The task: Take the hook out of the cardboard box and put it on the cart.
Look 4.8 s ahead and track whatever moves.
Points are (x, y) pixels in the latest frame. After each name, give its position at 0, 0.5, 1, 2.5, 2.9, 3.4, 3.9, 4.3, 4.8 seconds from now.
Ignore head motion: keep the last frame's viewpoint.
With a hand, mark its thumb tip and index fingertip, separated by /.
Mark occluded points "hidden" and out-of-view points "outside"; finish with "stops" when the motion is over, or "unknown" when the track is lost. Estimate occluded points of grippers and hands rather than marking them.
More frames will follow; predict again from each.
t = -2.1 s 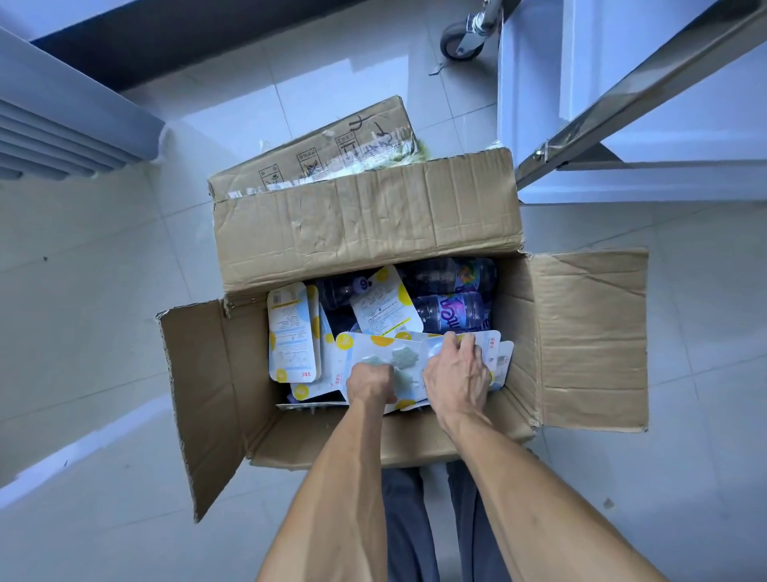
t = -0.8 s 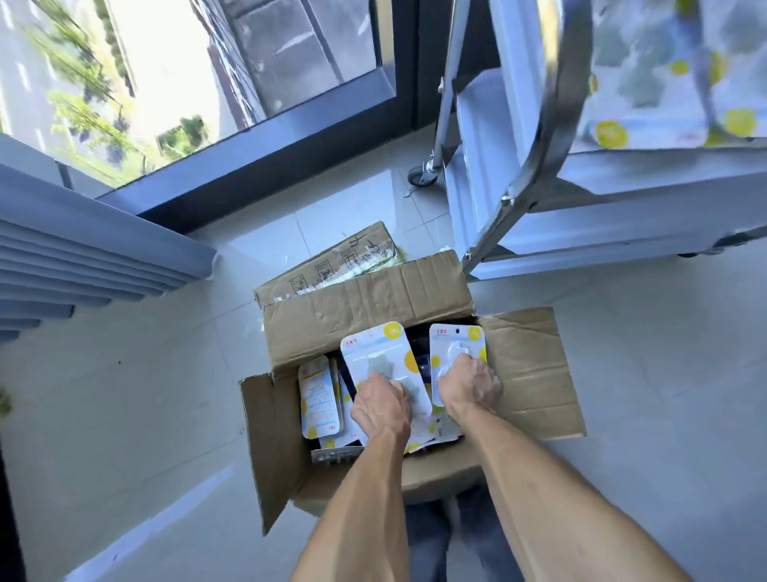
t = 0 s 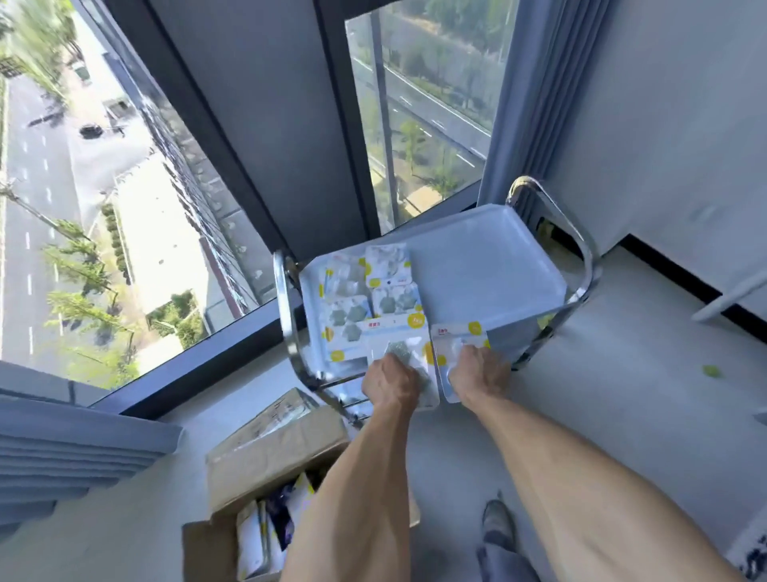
green hexagon hook pack: (401, 362) (463, 310) (442, 294) (450, 300) stops
white hook pack: (461, 359) (524, 307) (491, 292) stops
blue round flower hook pack: hidden hidden hidden hidden hidden hidden (322, 573) (326, 571) (305, 543)
white hook pack: hidden hidden hidden hidden hidden hidden (376, 549) (370, 558) (356, 522)
left hand: (401, 375)/(400, 377) (470, 315)/(459, 316) (445, 293)/(441, 295) (347, 461)/(341, 463) (280, 517)/(281, 514) (306, 531)/(304, 523) (316, 570)/(316, 569) (313, 565)/(316, 564) (291, 544)/(295, 542)
right hand: (467, 367)/(465, 362) (527, 301)/(525, 304) (490, 281)/(488, 282) (388, 415)/(386, 409) (328, 491)/(334, 486) (349, 513)/(348, 504) (350, 539)/(353, 535) (354, 535)/(354, 532) (336, 523)/(338, 518)

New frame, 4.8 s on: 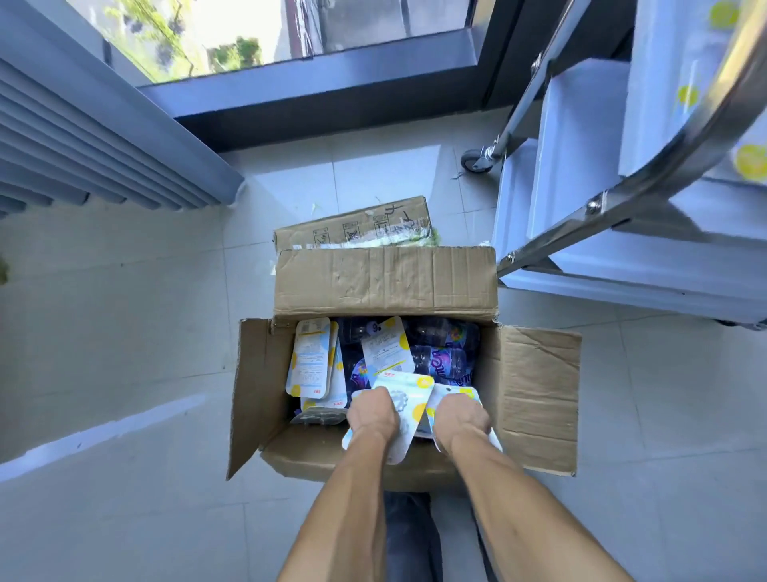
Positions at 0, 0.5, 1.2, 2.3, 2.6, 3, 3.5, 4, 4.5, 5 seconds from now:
blue round flower hook pack: (392, 414) (584, 363) outside outside outside outside hidden hidden hidden hidden
white hook pack: (463, 418) (673, 398) outside outside outside outside hidden hidden hidden hidden
blue flower hook pack: hidden hidden hidden hidden hidden hidden hidden hidden (357, 369) (401, 398)
clear white hook pack: (387, 348) (387, 348) (387, 348) (387, 348) (387, 348) (387, 348) (387, 348) (387, 349) (398, 335) (404, 340)
left hand: (379, 411)/(380, 407) (607, 396)/(586, 370) outside outside outside (417, 354)/(383, 337) (339, 382)/(332, 372) (338, 382)/(323, 374) (352, 400)/(340, 382) (387, 395)/(385, 376)
right hand: (453, 420)/(451, 409) outside/(749, 402) outside outside outside (537, 367)/(530, 356) (407, 368)/(409, 361) (402, 371)/(403, 374) (399, 363)/(406, 364) (433, 397)/(426, 393)

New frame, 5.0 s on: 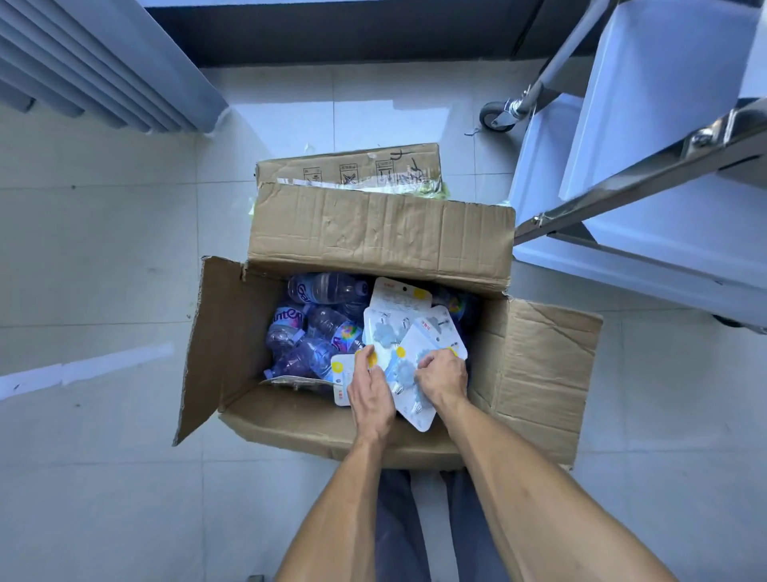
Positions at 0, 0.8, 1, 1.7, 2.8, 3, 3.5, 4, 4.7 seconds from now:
blue flower hook pack: (389, 372) (392, 374) (387, 383) (387, 370) (364, 352) (366, 347) (368, 340) (375, 335) (678, 316)
blue round flower hook pack: (422, 378) (435, 383) (432, 383) (430, 380) (448, 334) (430, 346) (432, 341) (434, 353) outside
left hand: (373, 367)/(373, 345) (370, 382)/(372, 373) (369, 393)/(366, 381) (366, 378)/(372, 383) (376, 351)/(373, 353) (371, 354)/(362, 364) (371, 346)/(366, 352) (380, 334)/(376, 347) (764, 401)/(688, 363)
right hand: (425, 374)/(417, 369) (443, 391)/(431, 372) (445, 386)/(433, 382) (424, 391)/(427, 392) (448, 340)/(448, 351) (438, 343)/(429, 356) (436, 328)/(443, 336) (440, 344)/(442, 345) outside

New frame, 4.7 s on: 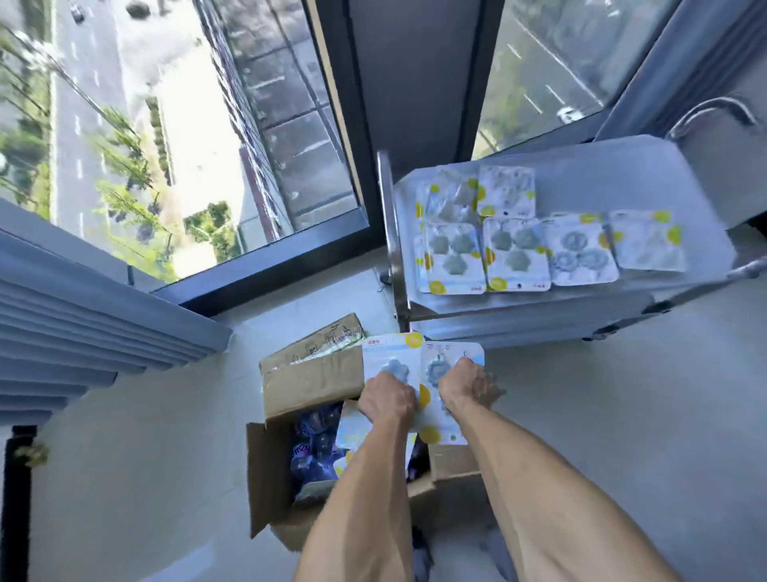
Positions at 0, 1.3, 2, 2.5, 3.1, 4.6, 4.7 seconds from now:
blue flower hook pack: (392, 376) (588, 177) (562, 187) stops
blue round flower hook pack: (452, 390) (668, 185) (623, 183) stops
left hand: (401, 392)/(394, 389) (607, 171)/(592, 175) (573, 174)/(565, 180) (592, 158)/(588, 163) (504, 282)/(490, 286) (354, 436)/(341, 428) (352, 434)/(337, 423)
right hand: (460, 375)/(459, 373) (686, 167)/(680, 175) (631, 166)/(628, 166) (644, 153)/(638, 153) (577, 266)/(568, 264) (400, 429)/(397, 419) (398, 430)/(395, 416)

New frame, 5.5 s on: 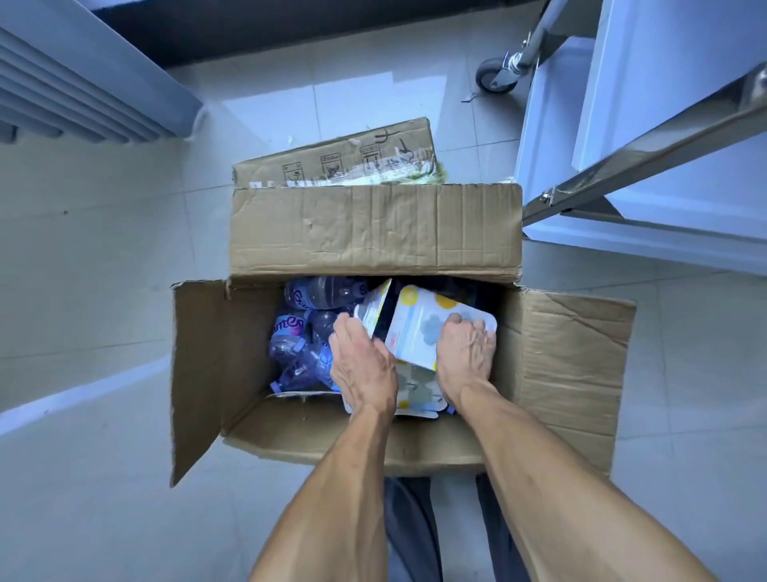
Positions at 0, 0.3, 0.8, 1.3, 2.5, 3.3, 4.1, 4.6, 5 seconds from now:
clear white hook pack: (373, 312) (403, 355) (415, 354) (398, 351) hidden hidden hidden hidden hidden
blue-grey flower hook pack: (440, 330) (461, 338) (467, 347) (458, 342) hidden hidden hidden hidden hidden
left hand: (368, 342)/(365, 338) (391, 361)/(385, 381) (394, 361)/(410, 347) (395, 361)/(392, 354) unknown
right hand: (461, 334)/(455, 326) (478, 347)/(482, 343) (486, 358)/(477, 354) (475, 354)/(478, 344) unknown

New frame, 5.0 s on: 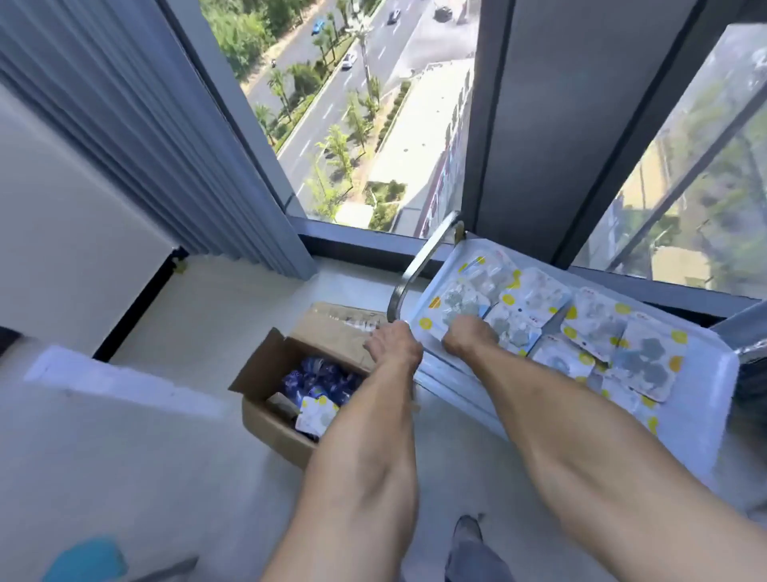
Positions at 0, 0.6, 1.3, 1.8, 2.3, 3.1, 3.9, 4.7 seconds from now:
small clear hook pack: hidden hidden (311, 408) (306, 407) (317, 385) (334, 385) (330, 382) (322, 320)
green hexagon hook pack: (319, 416) (319, 416) (325, 412) (325, 416) (344, 390) (354, 405) (355, 398) (331, 330)
left hand: (408, 341)/(401, 334) (301, 374)/(302, 374) (314, 397)/(317, 393) (311, 401)/(313, 401) (307, 390)/(305, 393) (326, 395)/(324, 390) (329, 386)/(326, 381) (313, 321)/(322, 311)
right hand: (453, 337)/(455, 331) (331, 373)/(337, 373) (336, 404)/(337, 405) (335, 414)/(335, 416) (355, 397)/(363, 393) (350, 415)/(357, 412) (354, 405)/(353, 406) (343, 336)/(348, 332)

